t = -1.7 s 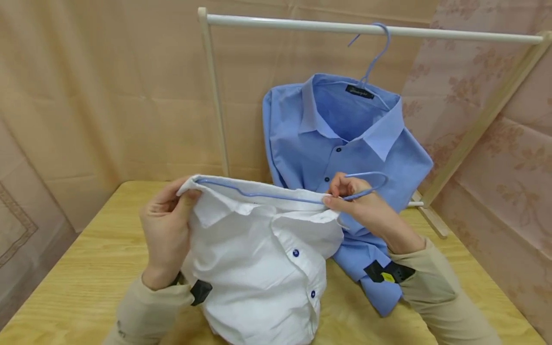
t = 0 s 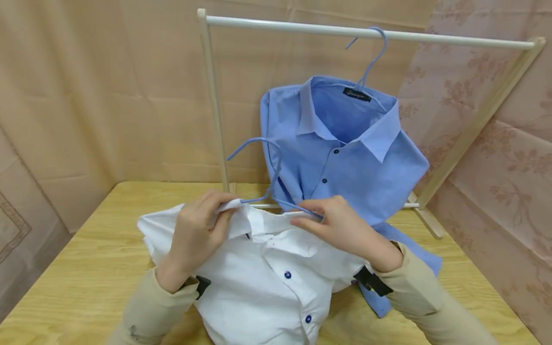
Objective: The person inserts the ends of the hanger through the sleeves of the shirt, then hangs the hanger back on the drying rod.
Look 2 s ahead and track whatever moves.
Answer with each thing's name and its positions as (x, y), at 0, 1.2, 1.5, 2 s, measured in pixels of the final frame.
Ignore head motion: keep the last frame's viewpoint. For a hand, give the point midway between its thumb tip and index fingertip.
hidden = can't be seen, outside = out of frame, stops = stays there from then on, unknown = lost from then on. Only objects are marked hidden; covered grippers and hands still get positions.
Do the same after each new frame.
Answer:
white shirt with blue buttons: (263, 271) (262, 267) (266, 269) (274, 252)
blue wire hanger: (268, 196) (250, 186) (252, 188) (282, 167)
left hand: (237, 204) (224, 195) (230, 195) (208, 179)
right hand: (296, 222) (331, 220) (336, 227) (364, 220)

